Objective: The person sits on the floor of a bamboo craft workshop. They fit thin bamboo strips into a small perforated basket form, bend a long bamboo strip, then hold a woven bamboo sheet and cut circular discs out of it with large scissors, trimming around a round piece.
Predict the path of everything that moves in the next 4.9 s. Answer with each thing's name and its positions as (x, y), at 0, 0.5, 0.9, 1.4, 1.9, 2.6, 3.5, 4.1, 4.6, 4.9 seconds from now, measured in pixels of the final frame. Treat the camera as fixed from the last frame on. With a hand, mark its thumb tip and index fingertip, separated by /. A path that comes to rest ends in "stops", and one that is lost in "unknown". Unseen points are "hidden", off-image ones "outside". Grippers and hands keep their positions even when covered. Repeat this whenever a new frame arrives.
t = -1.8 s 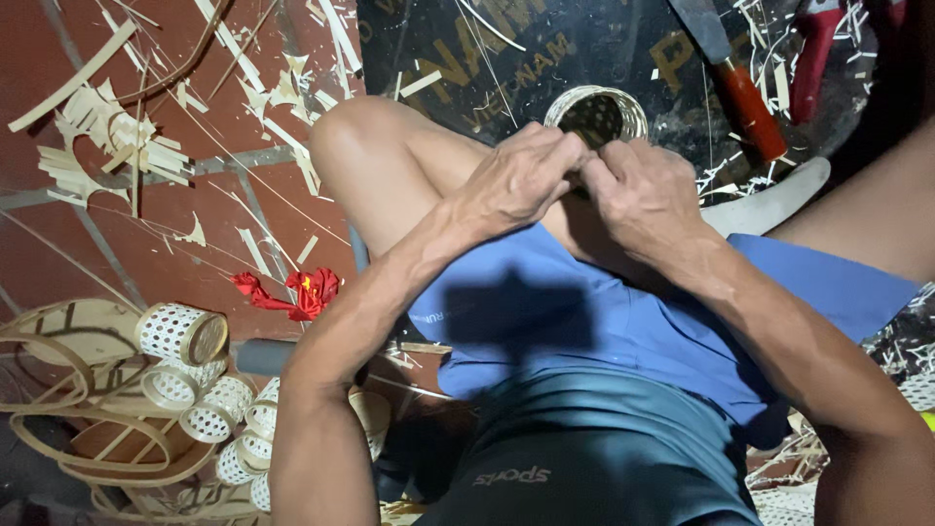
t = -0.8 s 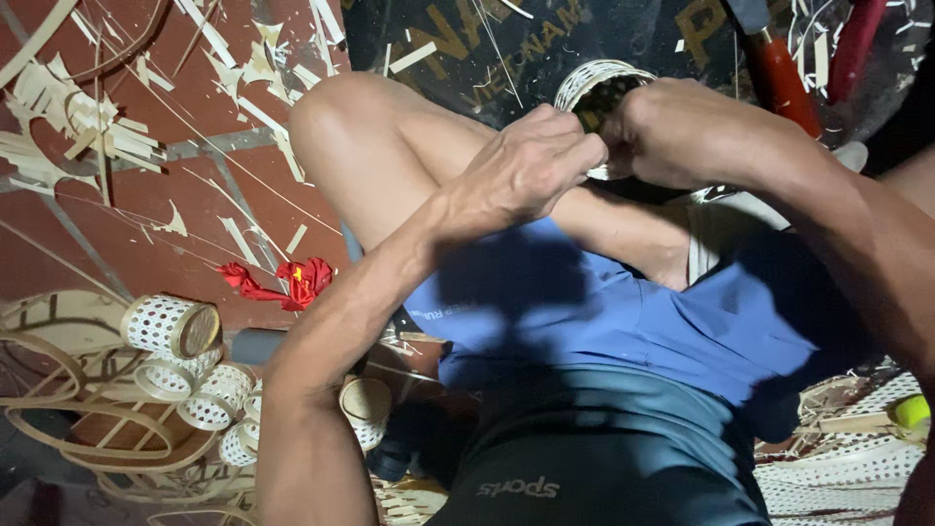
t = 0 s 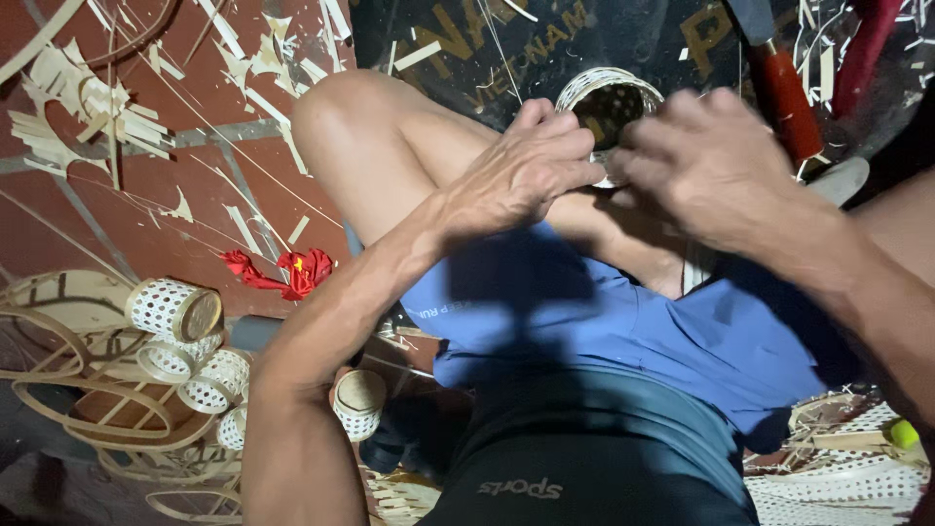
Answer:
small perforated bamboo basket form: (608, 120) (604, 122) (598, 117) (602, 117) (606, 124) (610, 122) (601, 133) (602, 126) (609, 126) (611, 146)
left hand: (579, 190)/(599, 175) (573, 178)/(588, 172) (572, 176)/(594, 167) (577, 171)/(594, 161) (575, 173)/(590, 164) (582, 175)/(599, 169) (571, 194)/(589, 184) (579, 183)/(597, 171) (581, 178)/(596, 173) (578, 213)/(595, 203)
right hand: (640, 186)/(627, 156) (634, 185)/(639, 170) (625, 183)/(616, 162) (629, 111)/(655, 66) (602, 87)/(612, 69) (639, 100)/(655, 79) (620, 214)/(612, 187) (640, 94)/(647, 68) (629, 118)/(636, 81) (644, 223)/(622, 197)

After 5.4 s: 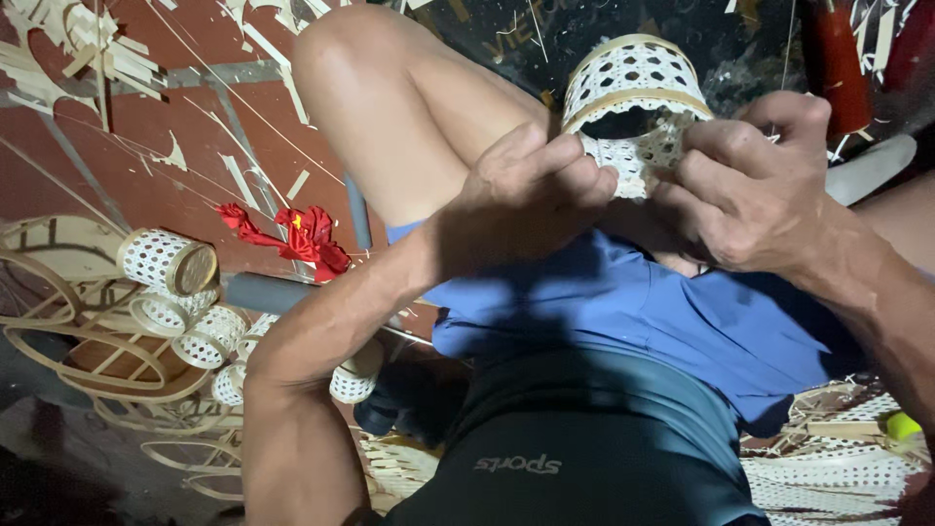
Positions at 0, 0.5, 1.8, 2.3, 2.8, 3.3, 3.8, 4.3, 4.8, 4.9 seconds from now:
small perforated bamboo basket form: (634, 117) (633, 104) (619, 137) (661, 64) (653, 65) (651, 63) (655, 73) (680, 23) (697, 34) (693, 35)
left hand: (582, 209)/(608, 177) (584, 193)/(615, 164) (581, 202)/(570, 188) (686, 165)/(698, 139) (626, 35)/outside (621, 50)/(639, 3) (609, 54)/(615, 0) (633, 6)/outside (672, 11)/outside outside
right hand: (647, 217)/(658, 175) (657, 177)/(678, 154) (649, 218)/(633, 199) (722, 65)/(735, 44) (689, 20)/(723, 27) (672, 9)/(714, 16) (717, 43)/(720, 26) outside (751, 39)/outside (745, 34)/(752, 3)

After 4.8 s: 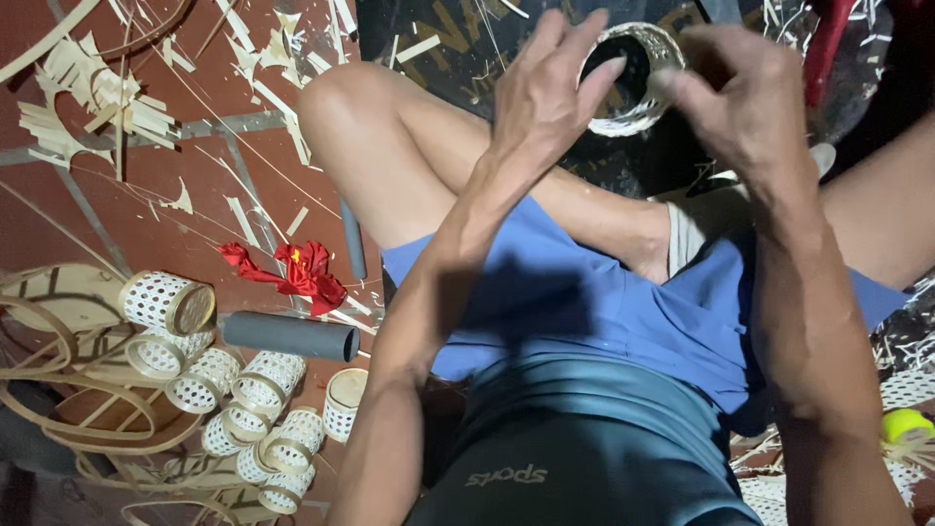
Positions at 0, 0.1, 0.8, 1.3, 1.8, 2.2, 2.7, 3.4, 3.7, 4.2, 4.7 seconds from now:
small perforated bamboo basket form: (631, 79) (629, 80) (638, 112) outside outside stops
round woven bamboo disc: hidden hidden hidden outside outside outside (880, 45) outside (589, 1) outside outside
woven bamboo sheet: hidden hidden hidden hidden hidden hidden hidden (456, 470) (414, 481) (441, 484) (182, 351)
left hand: (610, 64)/(597, 22) (620, 49)/(615, 20) (613, 93)/(612, 65) outside (320, 34)/outside (356, 105)/(345, 79) (232, 385)/(216, 384) (360, 469)/(376, 452) (441, 436)/(441, 459) (432, 490)/(425, 490) (88, 459)/(99, 436)
right hand: (675, 81)/(692, 46) (671, 78)/(673, 55) outside outside outside outside outside outside outside outside outside

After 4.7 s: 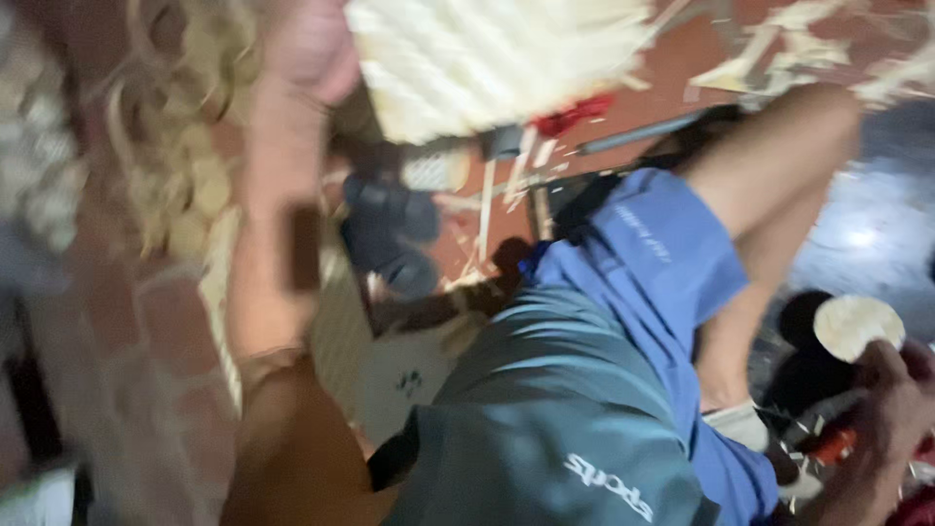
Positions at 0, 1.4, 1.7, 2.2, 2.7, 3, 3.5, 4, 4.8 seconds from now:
round woven bamboo disc: (858, 327) outside outside outside outside outside outside outside outside
woven bamboo sheet: (497, 58) outside outside outside (775, 525) outside outside outside outside
left hand: outside outside outside (759, 497)/(762, 512) (740, 399)/(759, 401) (723, 439)/(757, 441) (704, 446)/(738, 442) (706, 444)/(726, 450) (691, 432)/(713, 439)
right hand: (873, 357)/(870, 356) outside outside outside outside outside (800, 520)/(812, 520) (772, 515)/(793, 523) outside

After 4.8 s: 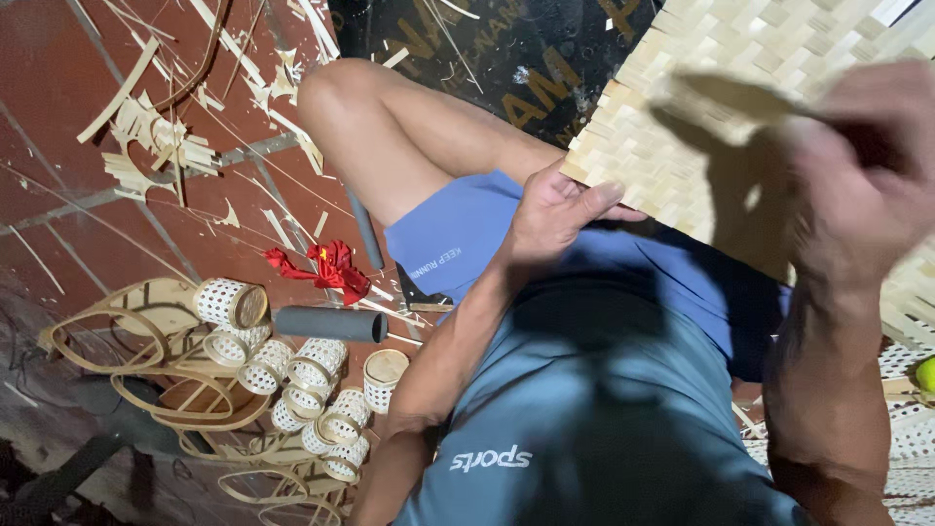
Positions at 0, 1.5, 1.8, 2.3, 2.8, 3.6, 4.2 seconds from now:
round woven bamboo disc: (745, 98) (660, 153) (658, 151) (651, 154) (622, 165) (626, 163) (603, 150)
woven bamboo sheet: (782, 139) (824, 160) (824, 158) (822, 170) (820, 163) (829, 164) (826, 149)
left hand: (611, 190)/(630, 157) (613, 195)/(640, 166) (610, 203)/(632, 175) (606, 209)/(630, 173) (627, 176)/(644, 142) (618, 160)/(637, 132) (611, 163)/(621, 118)
right hand: (711, 147)/(732, 144) (638, 202)/(684, 134) (638, 198)/(681, 133) (625, 199)/(675, 131) (610, 201)/(646, 143) (615, 196)/(651, 130) (596, 195)/(621, 126)

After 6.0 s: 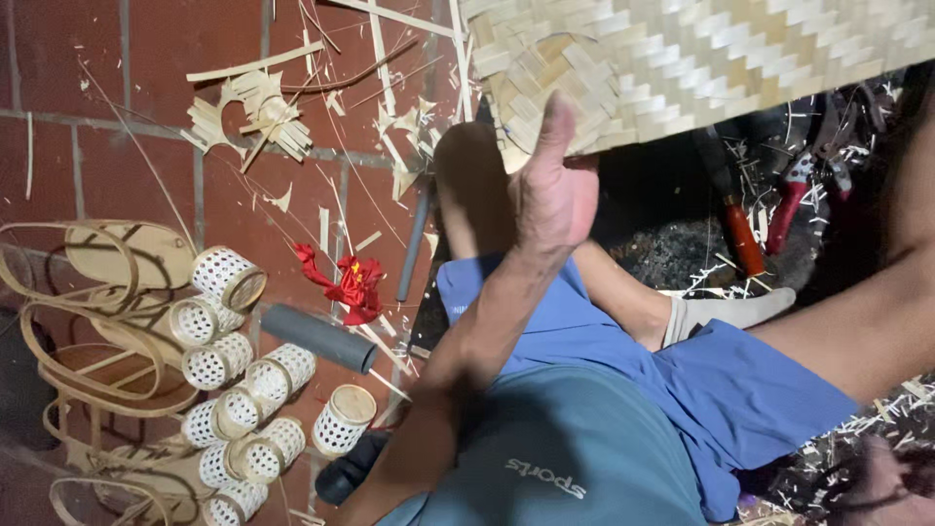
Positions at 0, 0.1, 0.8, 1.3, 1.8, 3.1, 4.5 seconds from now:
round woven bamboo disc: (557, 94) (576, 99) (643, 178) (636, 193) (631, 220) (612, 236) (609, 239)
woven bamboo sheet: (687, 58) (709, 62) (755, 122) (752, 154) (757, 189) (755, 175) (775, 170)
large dark scissors: hidden hidden (691, 251) (695, 254) (690, 269) (673, 271) (691, 265)
left hand: (548, 114)/(579, 86) (566, 116)/(600, 88) (632, 188)/(662, 164) (636, 208)/(634, 175) (633, 228)/(639, 211) (614, 239)/(633, 216) (612, 254)/(628, 233)

